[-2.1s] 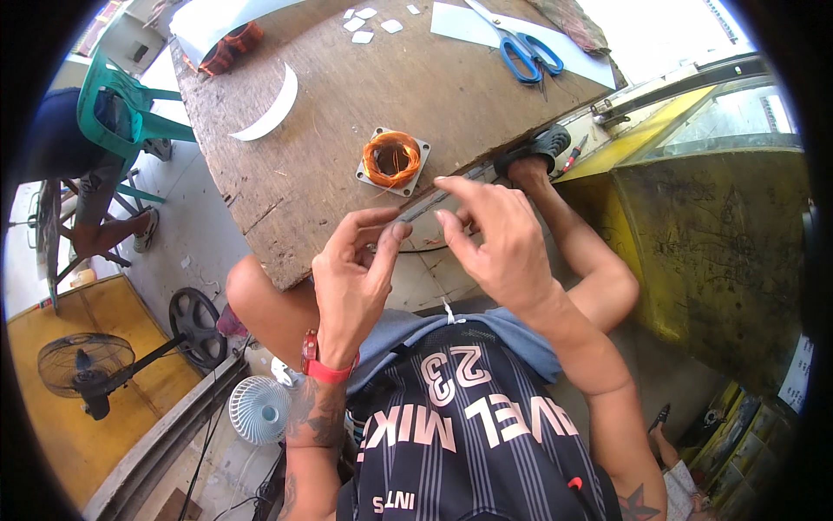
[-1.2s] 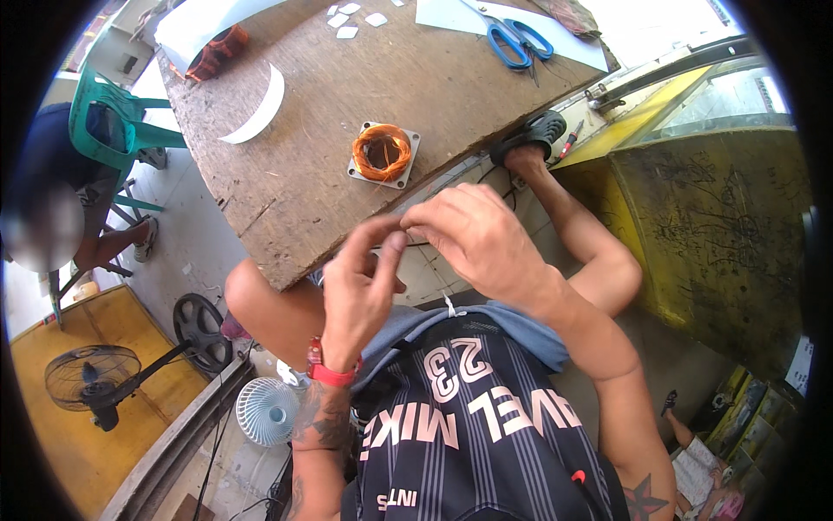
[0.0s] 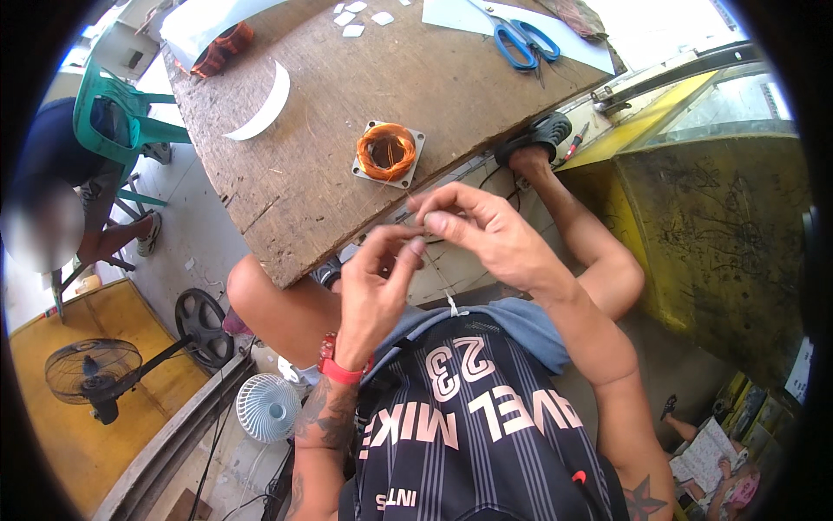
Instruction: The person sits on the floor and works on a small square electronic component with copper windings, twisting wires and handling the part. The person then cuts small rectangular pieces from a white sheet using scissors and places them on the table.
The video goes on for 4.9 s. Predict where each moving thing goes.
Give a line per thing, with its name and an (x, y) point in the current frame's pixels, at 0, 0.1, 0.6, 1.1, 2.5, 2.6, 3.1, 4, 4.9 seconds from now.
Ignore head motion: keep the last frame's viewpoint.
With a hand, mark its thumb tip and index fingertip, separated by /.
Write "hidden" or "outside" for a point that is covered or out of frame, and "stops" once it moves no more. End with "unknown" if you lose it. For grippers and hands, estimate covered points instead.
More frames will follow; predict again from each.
left hand: (418, 246)/(415, 238) (428, 259)/(424, 243) (412, 254)/(409, 239) (409, 245)/(406, 236) (401, 240)/(397, 221) (405, 243)/(400, 224) (420, 265)/(420, 250) (422, 219)/(433, 213) (417, 266)/(408, 268)
right hand: (431, 218)/(416, 211) (425, 239)/(416, 221) (427, 228)/(420, 220) (436, 224)/(428, 208) (431, 233)/(428, 211) (427, 232)/(423, 214) (418, 227)/(408, 217) (470, 235)/(475, 220) (403, 193)/(388, 214)

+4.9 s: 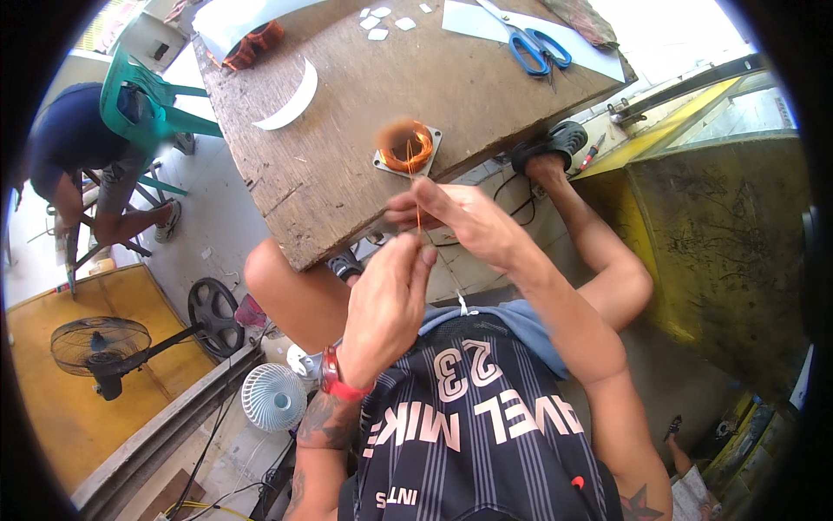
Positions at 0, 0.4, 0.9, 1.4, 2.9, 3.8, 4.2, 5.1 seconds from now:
square stator with copper windings: (406, 148) (406, 148) (406, 148) (407, 149) (401, 146) (397, 153) (365, 156) hidden
left hand: (429, 255)/(421, 259) (357, 175)/(350, 150) (371, 233)/(368, 204) (405, 185)/(396, 148) (510, 312)/(508, 282) (415, 183)/(419, 123) (407, 160)/(397, 98) (429, 136)/(419, 134)
right hand: (418, 184)/(404, 205) (393, 176)/(373, 213) (420, 196)/(411, 224) (412, 136)/(425, 102) (426, 170)/(403, 206) (449, 158)/(448, 137) (444, 128)/(438, 113) (473, 134)/(476, 122)

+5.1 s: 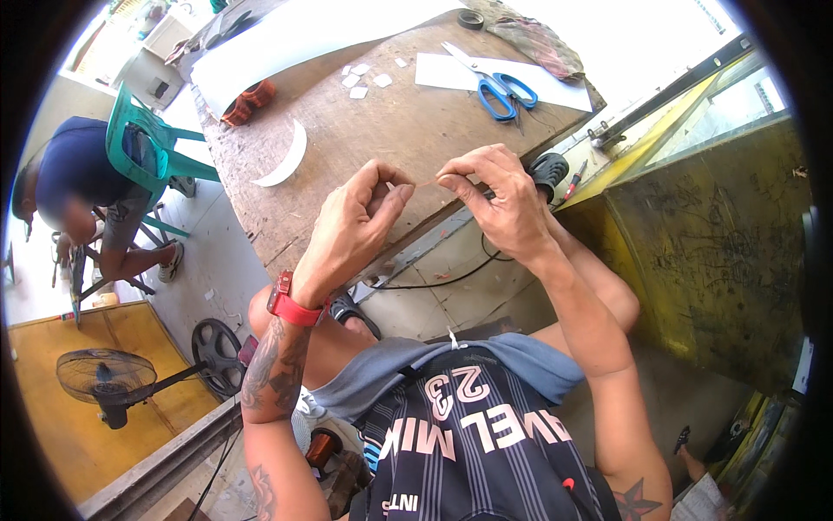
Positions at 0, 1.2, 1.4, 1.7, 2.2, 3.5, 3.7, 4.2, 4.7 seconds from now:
square stator with copper windings: hidden (333, 214) (334, 215) (333, 212) hidden (349, 221) stops
left hand: (406, 191)/(399, 188) (401, 194)/(399, 186) (401, 194)/(399, 184) (400, 193)/(398, 182) (407, 190)/(402, 184) (345, 216)/(347, 186) (348, 213)/(348, 196) (341, 218)/(340, 195) (353, 250)/(346, 233)
right hand: (446, 185)/(448, 174) (422, 191)/(421, 182) (425, 189)/(425, 179) (425, 188)/(425, 178) (445, 194)/(440, 177) (384, 250)/(364, 228) (381, 245)/(355, 223) (374, 249)/(362, 218) (367, 241)/(358, 224)

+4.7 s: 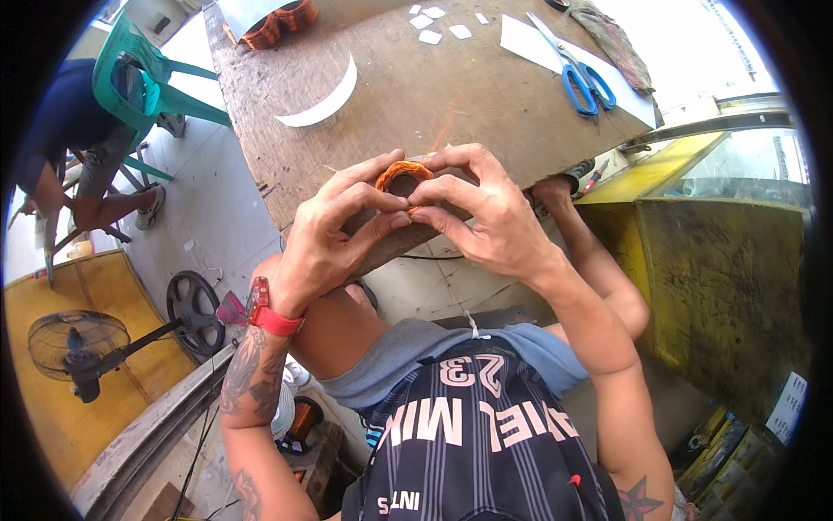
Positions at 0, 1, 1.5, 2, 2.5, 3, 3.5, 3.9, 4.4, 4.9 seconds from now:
left hand: (401, 222)/(395, 201) (394, 180)/(376, 172) (390, 215)/(388, 168) (388, 216)/(388, 165) (409, 236)/(390, 207) (429, 219)/(398, 147) (421, 219)/(377, 146) (389, 235)/(385, 171) (393, 244)/(376, 182) (393, 239)/(392, 216)
right hand: (423, 215)/(417, 193) (415, 179)/(416, 149) (429, 218)/(425, 166) (432, 217)/(417, 179) (439, 217)/(418, 198) (413, 134)/(406, 132) (485, 131)/(472, 122) (415, 224)/(410, 171) (420, 233)/(404, 173) (421, 235)/(404, 207)

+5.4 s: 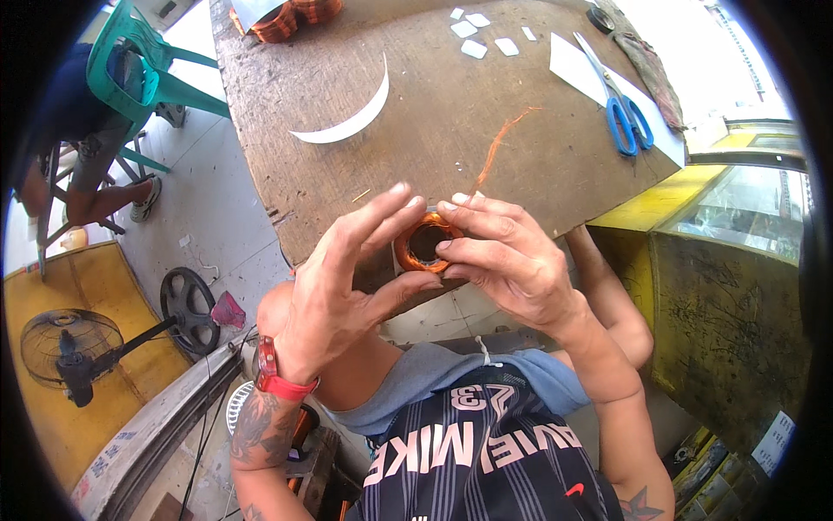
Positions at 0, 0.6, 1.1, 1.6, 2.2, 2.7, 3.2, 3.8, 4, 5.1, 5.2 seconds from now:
square stator with copper windings: (428, 244) (431, 244) (427, 237) (420, 227) (527, 26) outside outside stops
left hand: (429, 289)/(393, 191) (421, 225)/(427, 170) (438, 281)/(418, 229) (426, 266)/(413, 235) (542, 64)/(512, 21) (555, 28)/outside (421, 260)/(379, 218) (199, 4)/(193, 11) outside (326, 351)/(336, 358) (319, 345)/(329, 354)
right hand: (451, 276)/(443, 249) (447, 283)/(442, 256) (463, 154)/(444, 158) (563, 131)/(551, 122) (518, 169)/(524, 159) (516, 171)/(521, 164) (508, 156)/(515, 149) (505, 149)/(525, 150) (506, 159)/(527, 149) (465, 186)/(492, 101) (464, 194)/(492, 104)

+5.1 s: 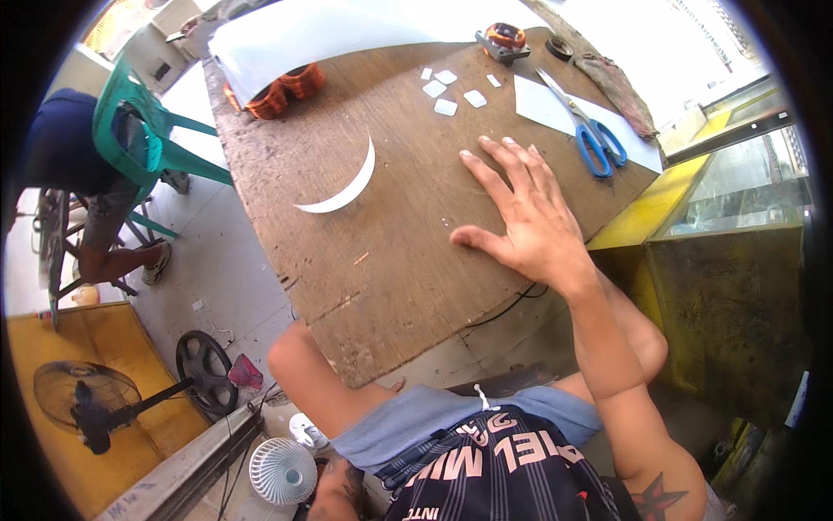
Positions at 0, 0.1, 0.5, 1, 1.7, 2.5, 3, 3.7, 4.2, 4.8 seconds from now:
curled white paper strip: (349, 190) (349, 190) (349, 190) (349, 190) (349, 190) (439, 242) (403, 299) (394, 309) (402, 317) (404, 146)
bare grey metal stator core: hidden hidden hidden hidden (140, 80) (379, 222) stops
left hand: (345, 406)/(356, 413) (337, 402)/(348, 409) (321, 386)/(332, 391) (171, 133)/(178, 123) (127, 65)/(127, 62) (352, 241)/(328, 202) (385, 265)/(384, 245) (376, 294)/(369, 281) (386, 292)/(379, 273) (401, 104)/(378, 96)
right hand: (454, 237)/(469, 153) (455, 245)/(469, 157) (453, 227)/(465, 151) (460, 209)/(474, 150) (461, 206)/(470, 155) (447, 245)/(429, 228) (485, 272)/(490, 241) (468, 141)/(453, 126) (507, 182)/(486, 160) (558, 244)/(532, 216)

